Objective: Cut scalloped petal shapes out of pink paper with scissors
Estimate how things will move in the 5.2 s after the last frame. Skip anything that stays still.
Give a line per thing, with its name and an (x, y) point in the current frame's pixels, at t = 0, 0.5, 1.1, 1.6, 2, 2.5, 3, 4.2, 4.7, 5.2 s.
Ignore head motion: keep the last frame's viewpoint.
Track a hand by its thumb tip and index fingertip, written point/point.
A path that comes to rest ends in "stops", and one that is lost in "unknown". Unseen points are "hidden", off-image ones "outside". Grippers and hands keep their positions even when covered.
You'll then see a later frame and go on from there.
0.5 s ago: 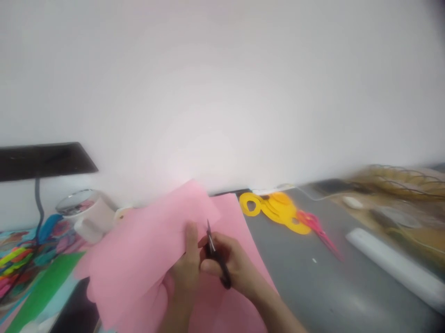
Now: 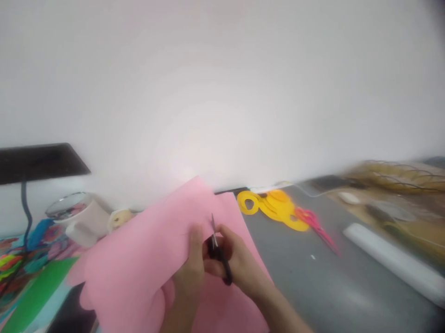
pink paper sheet: (148, 256) (148, 260) (150, 264) (149, 265) (150, 265) (150, 264) (150, 264) (151, 259) stops
black-handled scissors: (218, 250) (215, 246) (222, 244) (221, 244) (224, 244) (224, 243) (223, 242) (230, 240) stops
right hand: (196, 273)/(213, 246) (195, 264)/(211, 244) (199, 257)/(226, 249) (201, 256)/(225, 247) (205, 259)/(228, 248) (204, 259)/(229, 249) (201, 258)/(227, 250) (205, 248)/(233, 247) (205, 245)/(230, 249) (208, 243)/(230, 249)

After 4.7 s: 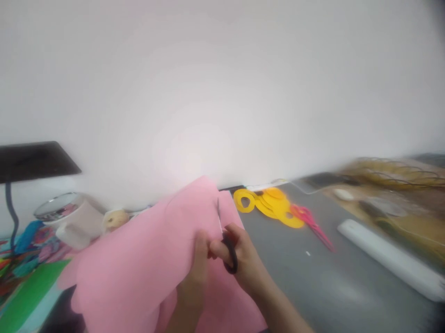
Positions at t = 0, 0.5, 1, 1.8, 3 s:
pink paper sheet: (145, 259) (145, 259) (142, 258) hidden (142, 248)
left hand: (201, 231)/(212, 251) (206, 230)/(212, 259) (200, 228)/(208, 262) unknown
right hand: (201, 245)/(226, 248) (204, 243)/(226, 248) (202, 245)/(218, 249) (204, 245)/(224, 250) (209, 247)/(210, 253)

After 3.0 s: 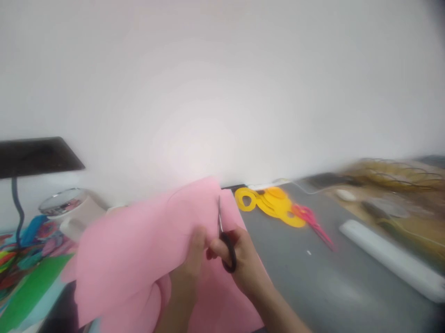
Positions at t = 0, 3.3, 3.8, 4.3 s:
pink paper sheet: (145, 243) (143, 235) stops
left hand: (203, 226)/(205, 256) (198, 227)/(191, 233) unknown
right hand: (210, 243)/(211, 249) (201, 247)/(215, 236) (202, 247)/(215, 236) (202, 247)/(216, 233)

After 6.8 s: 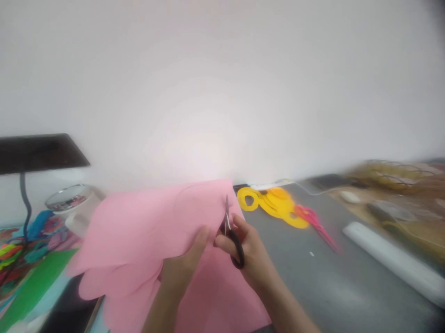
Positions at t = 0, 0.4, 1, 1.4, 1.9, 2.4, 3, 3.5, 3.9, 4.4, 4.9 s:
pink paper sheet: hidden (152, 225) (152, 223) (157, 220) (157, 219) (156, 219) (157, 215) stops
right hand: (209, 241)/(222, 236) (210, 241)/(223, 236) (210, 242)/(222, 237) (209, 245)/(219, 228) (209, 244)/(218, 225) stops

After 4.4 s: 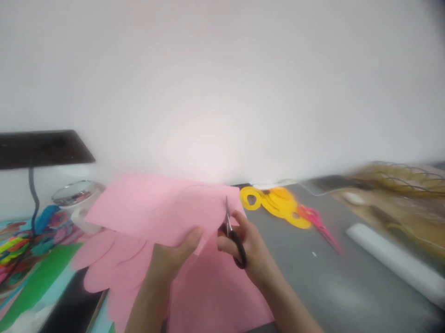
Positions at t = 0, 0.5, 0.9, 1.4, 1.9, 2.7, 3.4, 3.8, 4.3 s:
pink paper sheet: (161, 208) (161, 208) (163, 205) (162, 201) (165, 201) (165, 202) (161, 203) (157, 212) (152, 208)
left hand: (200, 228)/(189, 213) (198, 225)/(186, 208) (197, 223)/(185, 201) (201, 219)/(187, 203) (202, 220)/(189, 203) (199, 218)/(187, 201) (214, 223)/(216, 249) (207, 224)/(207, 227) (207, 226)/(202, 224)
right hand: (211, 240)/(222, 219) (216, 239)/(220, 220) (215, 240)/(220, 222) (211, 244)/(218, 222) (214, 242)/(221, 227) (214, 241)/(221, 227) (204, 245)/(218, 231) (200, 252)/(222, 234) (204, 250)/(224, 237)

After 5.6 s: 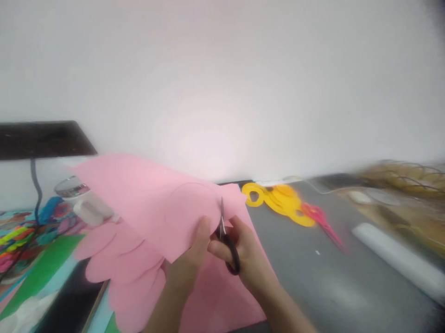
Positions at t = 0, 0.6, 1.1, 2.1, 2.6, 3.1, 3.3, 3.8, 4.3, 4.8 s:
pink paper sheet: (157, 201) (158, 199) (160, 198) (157, 198) (157, 197) (157, 196) (161, 197) (162, 196) stops
right hand: (199, 249)/(225, 231) (199, 247)/(218, 231) (197, 250)/(210, 229) (197, 252)/(212, 229) (198, 250)/(207, 225) (196, 252)/(209, 233) (198, 253)/(220, 244) (197, 256)/(224, 251) (200, 254)/(223, 252) (199, 251)/(214, 249)

